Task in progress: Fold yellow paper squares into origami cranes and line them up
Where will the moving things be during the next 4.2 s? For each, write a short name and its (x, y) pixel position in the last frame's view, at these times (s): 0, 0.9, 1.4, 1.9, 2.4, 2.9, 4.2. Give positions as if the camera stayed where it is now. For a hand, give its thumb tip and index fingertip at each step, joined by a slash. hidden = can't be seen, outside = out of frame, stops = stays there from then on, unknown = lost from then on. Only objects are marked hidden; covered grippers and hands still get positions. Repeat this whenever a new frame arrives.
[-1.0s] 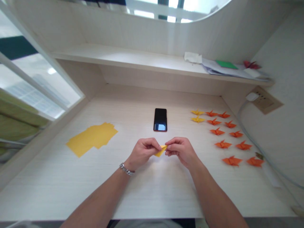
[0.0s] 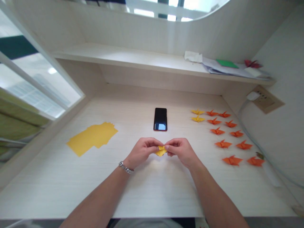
partly folded yellow paper: (161, 151) (160, 150) (159, 149) (159, 146) (160, 145) (160, 147) (170, 146)
left hand: (160, 149)/(163, 146) (162, 144)/(162, 140) (162, 146)/(160, 140) (161, 142)/(160, 144) (161, 142)/(161, 145) (161, 144)/(161, 146) (154, 146)/(156, 148)
right hand: (165, 147)/(164, 147) (163, 146)/(163, 147) (163, 147)/(162, 145) (167, 140)/(165, 141) (165, 141)/(165, 146) (164, 145)/(164, 147) (173, 144)/(173, 147)

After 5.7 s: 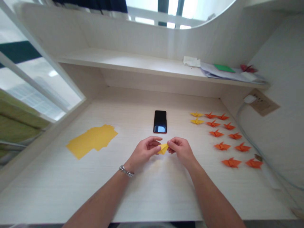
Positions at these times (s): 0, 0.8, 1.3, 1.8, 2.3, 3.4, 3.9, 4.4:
partly folded yellow paper: (163, 149) (160, 142) (160, 139) (162, 143) stops
left hand: (162, 148)/(163, 143) (159, 141)/(159, 140) (160, 142)/(159, 140) (161, 141)/(162, 144) (163, 144)/(162, 145) (162, 144)/(160, 142) (164, 146)/(162, 144) (158, 140)/(160, 141)
right hand: (167, 141)/(168, 146) (161, 147)/(164, 132) (162, 146)/(161, 136) (165, 139)/(164, 141) (166, 140)/(166, 141) (166, 142)/(163, 141) (167, 141)/(164, 142) (167, 144)/(162, 141)

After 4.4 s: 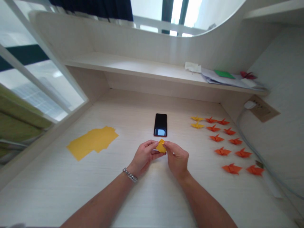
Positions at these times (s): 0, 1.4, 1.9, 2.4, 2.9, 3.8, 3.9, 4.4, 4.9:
partly folded yellow paper: (161, 146) (163, 146) (163, 148) (164, 147) (163, 147) (163, 154) (162, 152) (157, 150) (157, 150)
left hand: (159, 143)/(160, 145) (161, 150)/(163, 139) (162, 153)/(165, 142) (162, 150)/(163, 141) (162, 149)/(164, 143) (164, 149)/(165, 146) (164, 151)/(166, 147) (161, 147)/(162, 144) (161, 146)/(161, 144)
right hand: (167, 147)/(162, 144) (166, 145)/(164, 143) (166, 144)/(164, 148) (171, 141)/(165, 144) (163, 150)/(161, 147) (168, 147)/(164, 144) (168, 147)/(163, 142) (162, 149)/(162, 148) (162, 148)/(160, 149)

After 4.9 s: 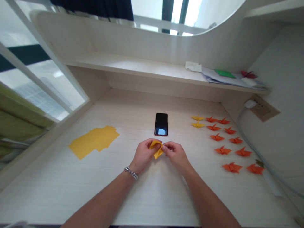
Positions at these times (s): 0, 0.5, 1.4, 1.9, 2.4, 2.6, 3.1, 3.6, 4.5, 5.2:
partly folded yellow paper: (157, 149) (158, 150) (159, 149) (159, 150) (160, 152) (161, 153) (162, 153) (159, 149) (163, 148) (164, 149)
left hand: (161, 145)/(162, 143) (163, 148)/(163, 143) (163, 149)/(164, 143) (164, 149)/(166, 148) (164, 152)/(166, 154) (164, 153)/(166, 155) (163, 156)/(165, 159) (162, 150)/(165, 149) (161, 146)/(164, 142) (163, 148)/(165, 143)

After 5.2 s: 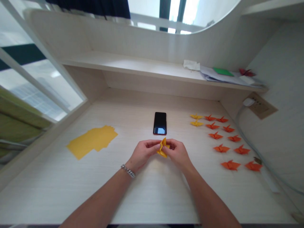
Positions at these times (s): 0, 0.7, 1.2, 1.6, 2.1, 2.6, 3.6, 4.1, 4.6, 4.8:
partly folded yellow paper: (163, 148) (162, 151) (162, 152) (161, 153) (159, 153) (161, 155) (161, 156) (161, 153) (160, 149) (160, 149)
left hand: (161, 147)/(164, 142) (163, 147)/(165, 142) (164, 148)/(165, 144) (162, 150)/(164, 147) (162, 151)/(162, 149) (163, 153)/(164, 152) (164, 153)/(164, 154) (163, 150)/(163, 150) (161, 145)/(161, 142) (160, 146)/(160, 143)

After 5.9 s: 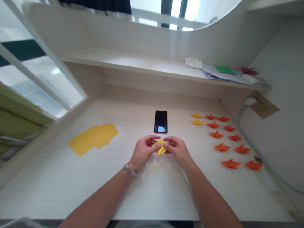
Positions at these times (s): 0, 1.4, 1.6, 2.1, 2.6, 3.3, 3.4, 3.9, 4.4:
partly folded yellow paper: (161, 148) (161, 145) (162, 147) (161, 147) (162, 147) (163, 154) (163, 155) (161, 144) (161, 143)
left hand: (162, 145)/(161, 139) (158, 142)/(157, 137) (159, 143)/(157, 137) (160, 143)/(159, 139) (162, 145)/(160, 141) (162, 151)/(160, 142) (162, 152)/(160, 143) (162, 145)/(160, 139) (162, 144)/(160, 140)
right hand: (164, 144)/(164, 141) (164, 143)/(166, 144) (164, 143)/(166, 146) (163, 145)/(164, 148) (164, 143)/(163, 145) (166, 152)/(163, 150) (166, 152)/(163, 150) (165, 144)/(164, 144) (166, 144)/(162, 143)

